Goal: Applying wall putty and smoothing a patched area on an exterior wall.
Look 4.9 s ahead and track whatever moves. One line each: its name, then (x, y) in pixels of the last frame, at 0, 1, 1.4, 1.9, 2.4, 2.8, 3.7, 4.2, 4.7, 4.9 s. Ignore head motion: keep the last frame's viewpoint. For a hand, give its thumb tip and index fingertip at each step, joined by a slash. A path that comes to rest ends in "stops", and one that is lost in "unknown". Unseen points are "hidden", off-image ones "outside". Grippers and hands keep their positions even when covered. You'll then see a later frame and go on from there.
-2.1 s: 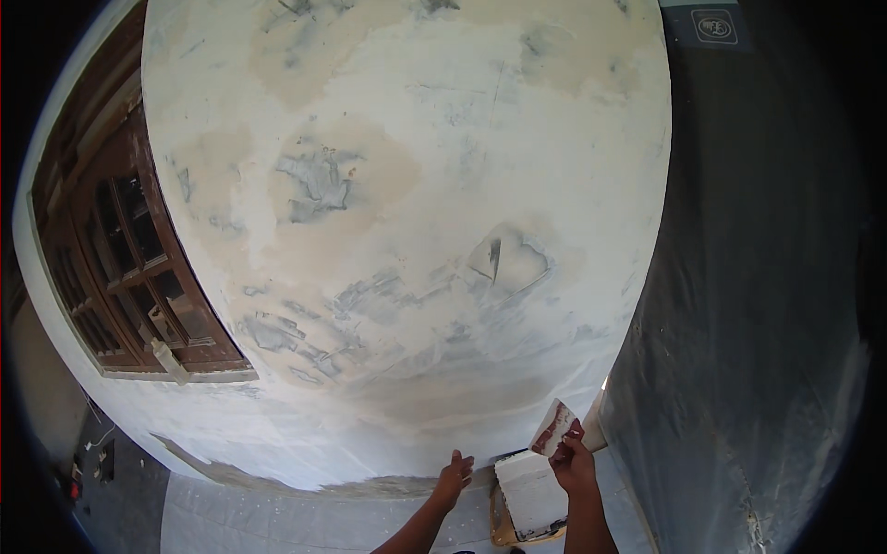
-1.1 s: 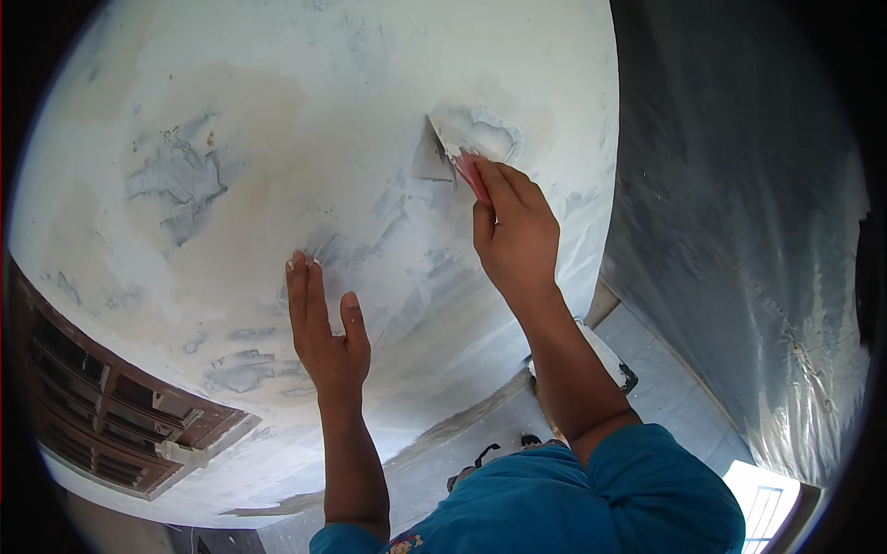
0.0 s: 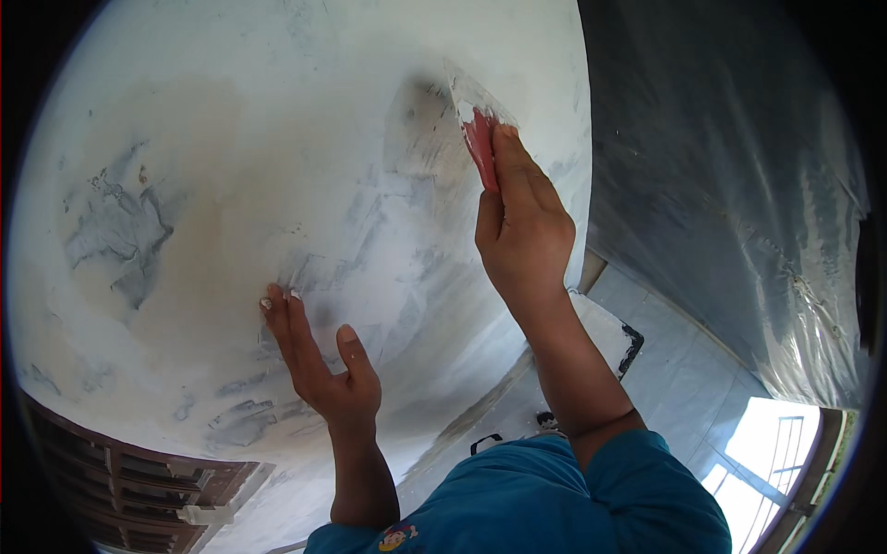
red putty scraper: (480, 130) (486, 151) (418, 285) (414, 261) (444, 239) (466, 119) (462, 179) (454, 153) (460, 220) (430, 197)
left hand: (338, 327)/(296, 290) (339, 332)/(300, 290) (332, 333)/(295, 292) (330, 335)/(293, 291) (334, 337)/(296, 291) (336, 338)/(298, 289) (336, 347)/(297, 291) stops
right hand: (485, 192)/(490, 139) (506, 208)/(509, 158) (456, 305)/(441, 267) (452, 286)/(435, 252) (463, 274)/(454, 241) (481, 188)/(480, 141) (477, 232)/(471, 187) (485, 208)/(480, 154) (480, 274)/(473, 227) (452, 259)/(441, 211)

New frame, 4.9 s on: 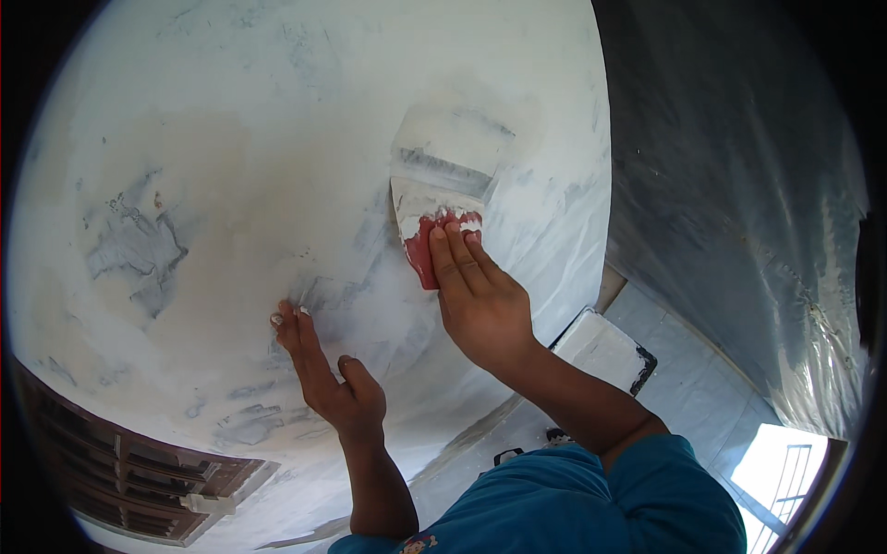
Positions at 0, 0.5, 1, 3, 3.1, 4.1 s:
red putty scraper: (431, 224) (443, 178) (505, 174) (461, 134) (455, 142) (429, 308)
right hand: (453, 285)/(441, 239) (460, 250)/(454, 202) (518, 236)/(520, 186) (485, 191)/(483, 143) (469, 217)/(466, 170) (471, 323)/(455, 284)

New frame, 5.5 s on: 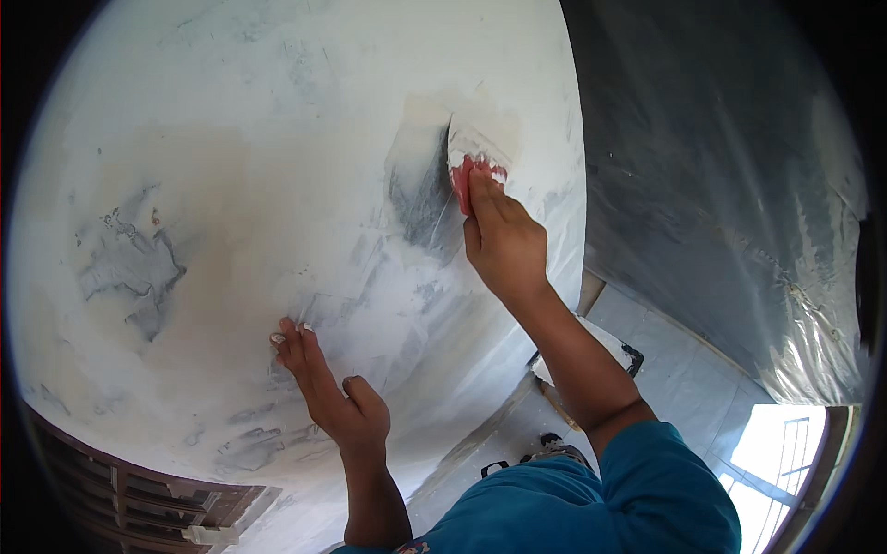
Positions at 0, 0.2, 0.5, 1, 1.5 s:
red putty scraper: (471, 161) (416, 332) (454, 153) (501, 160) (537, 106)
right hand: (478, 222)/(481, 179) (437, 369)/(427, 339) (473, 223)/(470, 180) (508, 235)/(511, 191) (536, 158)/(537, 125)

